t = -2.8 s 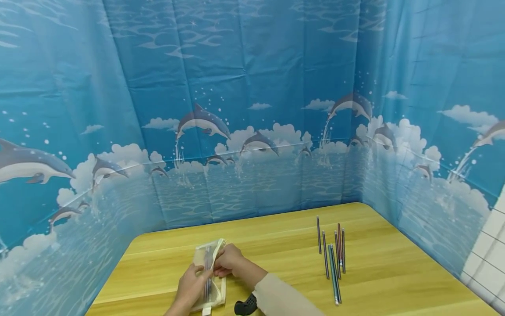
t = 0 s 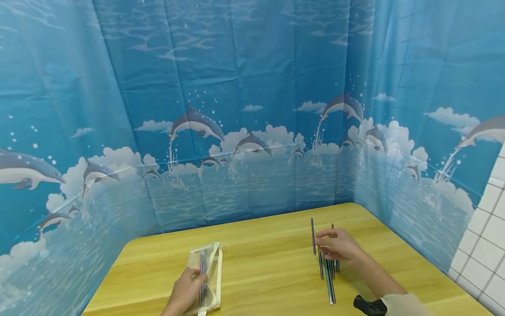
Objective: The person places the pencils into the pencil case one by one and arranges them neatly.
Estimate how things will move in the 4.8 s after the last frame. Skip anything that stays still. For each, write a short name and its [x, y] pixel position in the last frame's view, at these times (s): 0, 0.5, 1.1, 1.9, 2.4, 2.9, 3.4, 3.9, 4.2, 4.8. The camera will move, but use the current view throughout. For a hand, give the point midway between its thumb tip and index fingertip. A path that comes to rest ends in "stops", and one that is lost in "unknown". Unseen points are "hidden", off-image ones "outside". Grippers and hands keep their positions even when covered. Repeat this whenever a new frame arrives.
dark striped pencil: [337, 250] [337, 250] [338, 252] [341, 246] [344, 248] [347, 242] [340, 235] [319, 235] [307, 238] [282, 246]
right hand: [324, 238] [342, 242] [348, 251] [353, 252] [355, 251] [355, 241] [346, 236] [327, 237] [315, 239] [290, 246]

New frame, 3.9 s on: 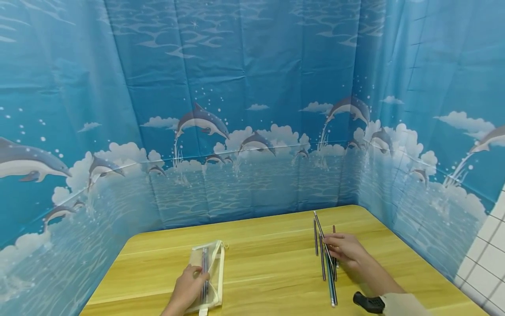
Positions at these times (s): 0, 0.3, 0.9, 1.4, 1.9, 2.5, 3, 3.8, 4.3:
dark striped pencil: [323, 236] [310, 240] [285, 246] [261, 255] [245, 265] [228, 275] [217, 278] hidden hidden
right hand: [331, 239] [319, 240] [293, 246] [269, 254] [251, 265] [235, 272] [223, 272] [220, 269] [225, 263]

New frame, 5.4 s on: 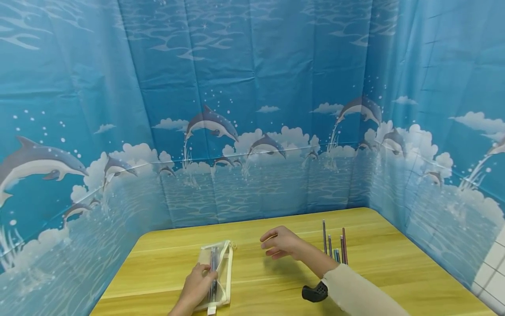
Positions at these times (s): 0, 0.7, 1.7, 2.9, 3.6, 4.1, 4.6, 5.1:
red striped pencil: [345, 246] [345, 246] [345, 246] [346, 249] [350, 249] [352, 244] [345, 240] [331, 236]
right hand: [269, 243] [295, 239] [341, 236] [353, 244] [356, 247] [358, 240] [351, 236] [339, 235]

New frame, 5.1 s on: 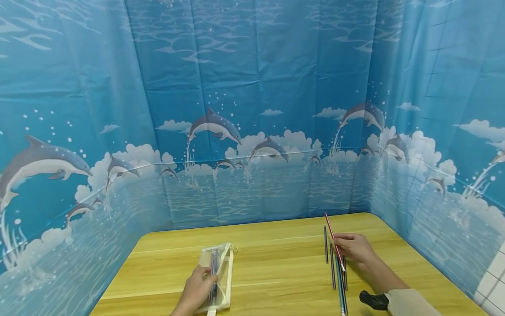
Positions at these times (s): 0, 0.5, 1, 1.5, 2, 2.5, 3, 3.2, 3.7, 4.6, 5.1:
red striped pencil: [335, 241] [321, 244] [308, 245] [298, 248] [288, 252] [275, 257] [262, 263] [257, 265] [246, 271] [232, 279] [224, 278]
right hand: [341, 239] [328, 240] [314, 242] [305, 245] [294, 249] [282, 254] [268, 260] [263, 261] [252, 267] [239, 271] [230, 271]

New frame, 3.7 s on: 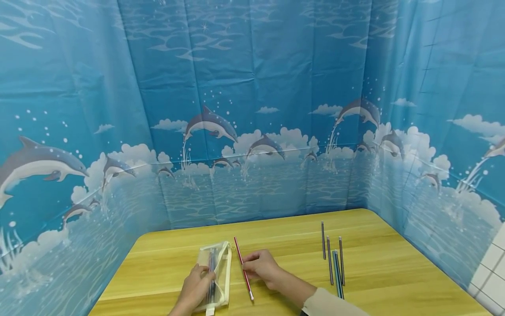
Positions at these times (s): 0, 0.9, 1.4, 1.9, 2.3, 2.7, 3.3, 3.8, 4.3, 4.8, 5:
red striped pencil: [244, 269] [230, 277] [222, 277] hidden hidden hidden hidden hidden hidden hidden hidden
right hand: [250, 265] [237, 269] [228, 269] [227, 265] [233, 261] [240, 256] [256, 250] [271, 246] [287, 244] [306, 243] [315, 243]

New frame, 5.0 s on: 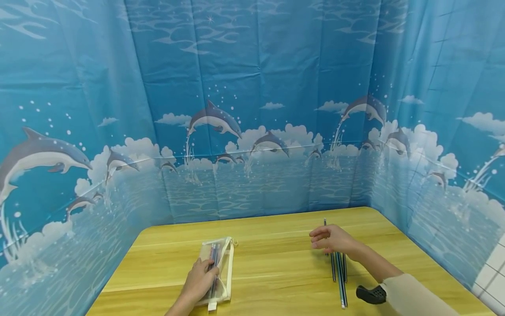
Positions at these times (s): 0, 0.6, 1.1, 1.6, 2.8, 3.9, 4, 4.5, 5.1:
dark pencil with a white eraser end: [345, 265] [345, 265] [343, 259] [351, 260] [345, 250] [319, 238] [317, 240] [299, 244] [274, 256]
right hand: [319, 241] [343, 241] [351, 246] [352, 247] [342, 236] [319, 234] [316, 234] [299, 237] [275, 247]

